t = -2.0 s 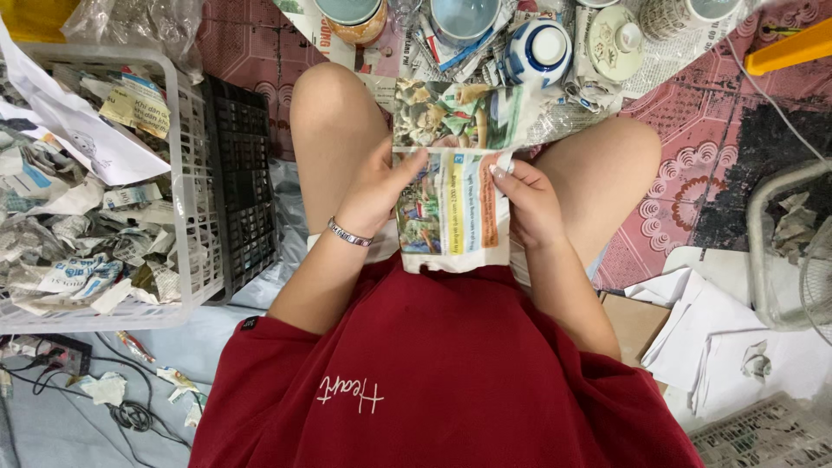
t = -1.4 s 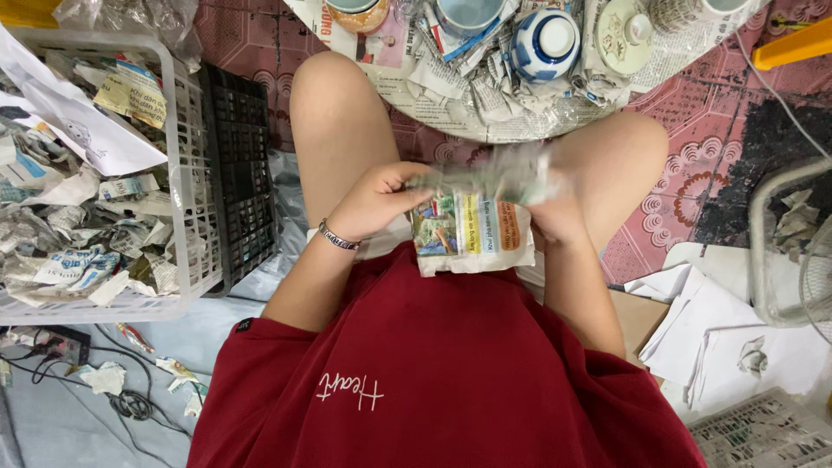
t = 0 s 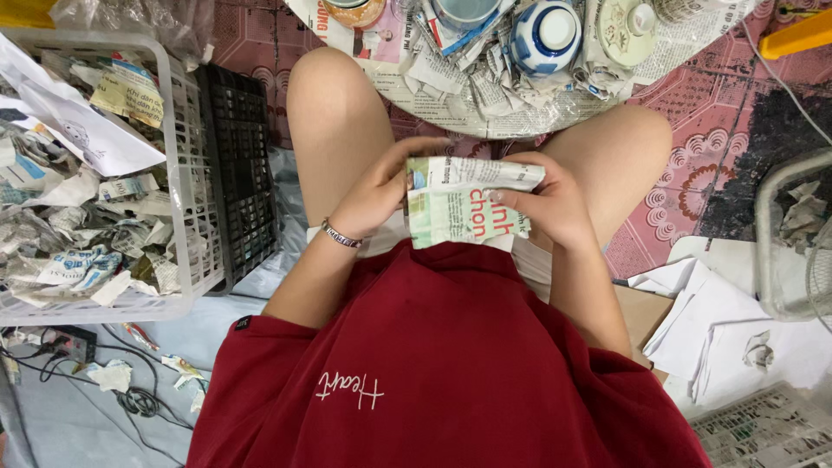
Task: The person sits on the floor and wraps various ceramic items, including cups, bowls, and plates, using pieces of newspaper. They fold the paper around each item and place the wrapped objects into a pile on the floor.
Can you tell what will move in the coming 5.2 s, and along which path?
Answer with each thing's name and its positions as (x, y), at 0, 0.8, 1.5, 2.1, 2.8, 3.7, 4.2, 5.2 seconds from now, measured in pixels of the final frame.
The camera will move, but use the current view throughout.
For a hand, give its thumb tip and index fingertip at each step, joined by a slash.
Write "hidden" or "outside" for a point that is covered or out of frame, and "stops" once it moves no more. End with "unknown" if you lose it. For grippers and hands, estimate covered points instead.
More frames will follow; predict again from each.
folded newspaper piece: (468, 202) (472, 188) (472, 210) (477, 186) (475, 194) (468, 189) (469, 186) (467, 197)
left hand: (420, 171)/(438, 146) (434, 189)/(438, 153) (456, 199)/(460, 163) (448, 180)/(450, 154) (452, 183)/(454, 170) (448, 187)/(451, 170) (456, 188)/(461, 173) (437, 182)/(450, 174)
right hand: (497, 197)/(500, 163) (530, 185)/(522, 127) (480, 198)/(475, 173) (487, 231)/(515, 178) (504, 230)/(486, 169) (484, 201)/(482, 146) (501, 160)/(529, 121) (490, 195)/(484, 185)

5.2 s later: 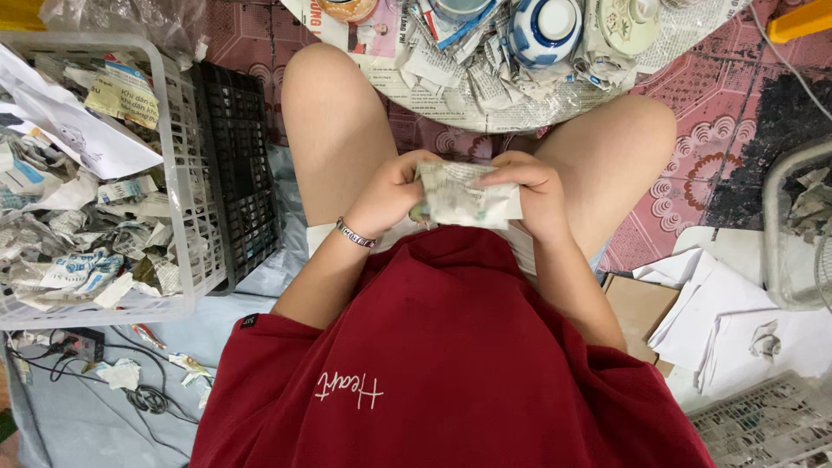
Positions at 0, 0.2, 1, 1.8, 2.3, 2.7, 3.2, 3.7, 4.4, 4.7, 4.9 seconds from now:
folded newspaper piece: (468, 195) (473, 182) (423, 160) (413, 138) (452, 72) (462, 23) (431, 18) (437, 25) (439, 34) stops
blue ceramic mug: (462, 5) (462, 5) (462, 5) (462, 5) (462, 5) outside (481, 2) outside outside (478, 4) (478, 4)
left hand: (437, 181)/(450, 172) (421, 159)/(439, 178) (401, 173)/(404, 157) (383, 141)/(385, 138) (417, 81)/(427, 69) (430, 49)/(441, 42) (437, 36)/(445, 36) (439, 50)/(437, 41) (429, 76)/(434, 75) (433, 69)/(440, 65) (429, 68)/(443, 62)
right hand: (491, 192)/(485, 183) (496, 185)/(486, 178) (469, 167)/(470, 102) (446, 142)/(444, 132) (459, 36)/(461, 14) (515, 30)/(521, 15) (476, 53)/(471, 33) (474, 38)/(469, 25) (504, 26)/outside outside outside

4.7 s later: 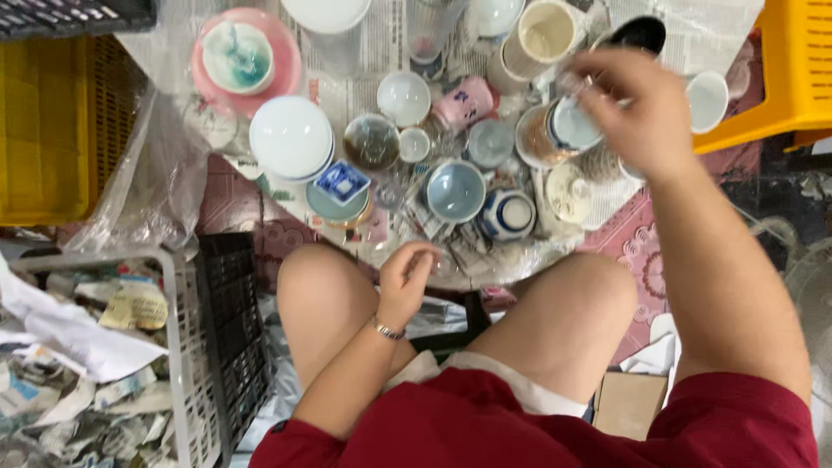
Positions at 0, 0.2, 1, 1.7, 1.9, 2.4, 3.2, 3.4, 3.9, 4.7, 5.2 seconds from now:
newspaper wrapping sheet: hidden hidden outside (610, 171) (506, 310) (478, 359) (471, 334) (471, 332) (441, 321) (447, 296) (456, 308)
white cup with blue pattern: hidden hidden hidden hidden hidden hidden hidden hidden (457, 332) (585, 244) (591, 115)
left hand: (429, 255)/(434, 250) (427, 258)/(436, 250) (413, 249)/(423, 237) (443, 288)/(444, 251) (456, 352)/(447, 275) (428, 355)/(453, 319) (434, 346)/(440, 309) (430, 342)/(439, 309) (414, 329)/(425, 317) (394, 308)/(407, 288) (400, 301)/(417, 285)
right hand: (583, 97)/(580, 67) outside outside (610, 217)/(606, 212) (499, 359)/(480, 343) (508, 359)/(504, 324) (499, 387)/(512, 360) (489, 379)/(505, 371) (495, 396)/(496, 388) (597, 256)/(600, 238) (623, 116)/(618, 112)

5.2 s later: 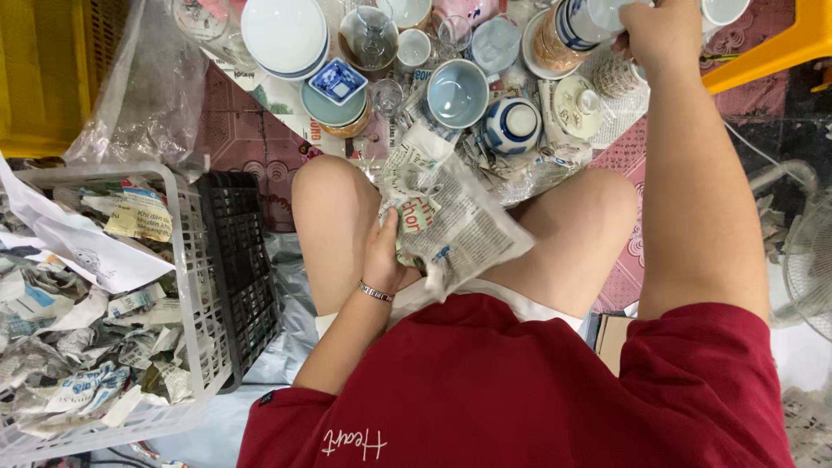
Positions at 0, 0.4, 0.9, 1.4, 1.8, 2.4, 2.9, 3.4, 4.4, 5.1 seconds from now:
newspaper wrapping sheet: (449, 221) (448, 209) (464, 234) (453, 228) (465, 266) (464, 289) (453, 251) (454, 228) (438, 214) (439, 204)
white cup with blue pattern: (598, 17) (587, 35) hidden hidden hidden hidden hidden hidden hidden hidden
left hand: (392, 210)/(411, 199) (398, 213)/(410, 200) (418, 228)/(421, 209) (416, 243)/(389, 198) (398, 235)/(399, 214) (410, 276)/(402, 223) (382, 241)/(383, 204) (411, 249)/(375, 186) (401, 243)/(371, 188) (393, 245)/(381, 206)
right hand: (632, 15)/(626, 12) (631, 40)/(648, 26) (489, 242)/(491, 192) (497, 236)/(490, 216) (503, 232)/(500, 212) (514, 231)/(519, 246) (527, 233)/(524, 242) (500, 227)/(536, 201) (533, 231)/(490, 209) (508, 222)/(503, 217)

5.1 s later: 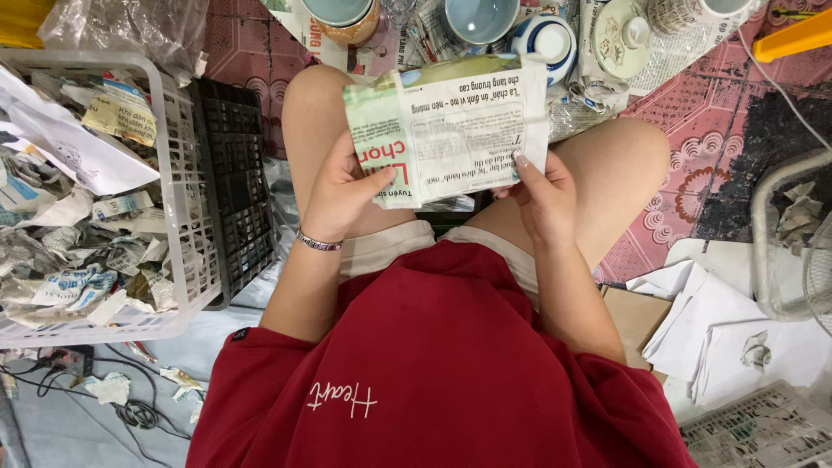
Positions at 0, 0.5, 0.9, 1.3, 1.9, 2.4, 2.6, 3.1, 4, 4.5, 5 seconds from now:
newspaper wrapping sheet: (449, 133) (470, 133) (468, 195) (472, 176) (457, 191) (475, 221) (480, 212) (481, 193) (469, 205) (469, 224) (454, 231)
left hand: (392, 171)/(383, 126) (354, 145)/(340, 101) (441, 203)/(443, 170) (435, 170)/(436, 150) (414, 132)/(425, 128) (424, 198)/(447, 154) (436, 209)/(442, 151) (418, 179)/(434, 186) (435, 206)/(450, 144) (459, 185)/(453, 185) (461, 198)/(452, 192)
right hand: (522, 164)/(518, 158) (540, 168)/(570, 127) (532, 197)/(552, 148) (497, 184)/(495, 149) (485, 193)/(476, 184) (505, 195)/(503, 177) (521, 189)/(517, 178) (529, 187)/(524, 184) (510, 194)/(507, 152) (476, 202)/(475, 190) (481, 217)/(474, 193)

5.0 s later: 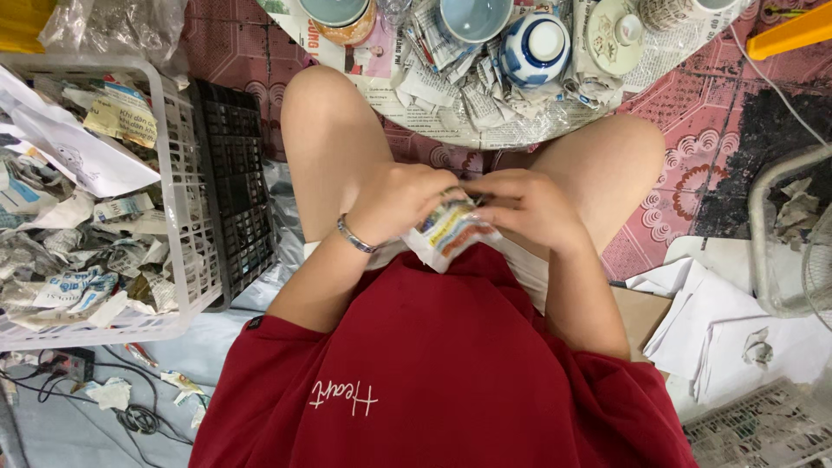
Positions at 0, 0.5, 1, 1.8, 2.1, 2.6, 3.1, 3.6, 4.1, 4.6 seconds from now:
blue ceramic mug: (474, 13) (474, 13) (474, 13) (474, 13) (474, 13) (474, 13) outside outside (479, 1) outside
newspaper wrapping sheet: (452, 227) (463, 177) (461, 183) (444, 186) (429, 172) (428, 151) (437, 21) (440, 10) (425, 27) (428, 22)
left hand: (458, 194)/(450, 189) (438, 182)/(446, 171) (439, 187)/(443, 165) (437, 195)/(436, 152) (422, 181)/(411, 125) (421, 166)/(432, 157) (424, 60)/(439, 75) (445, 54)/(441, 83) (429, 49)/(448, 89) (432, 81)/(446, 115)
right hand: (479, 214)/(472, 189) (488, 176)/(482, 169) (477, 190)/(473, 174) (485, 201)/(464, 194) (475, 179)/(467, 143) (463, 114)/(459, 103) (491, 35)/(495, 26) (527, 36)/(530, 29) (475, 45)/(478, 35) (475, 65)/(480, 7)

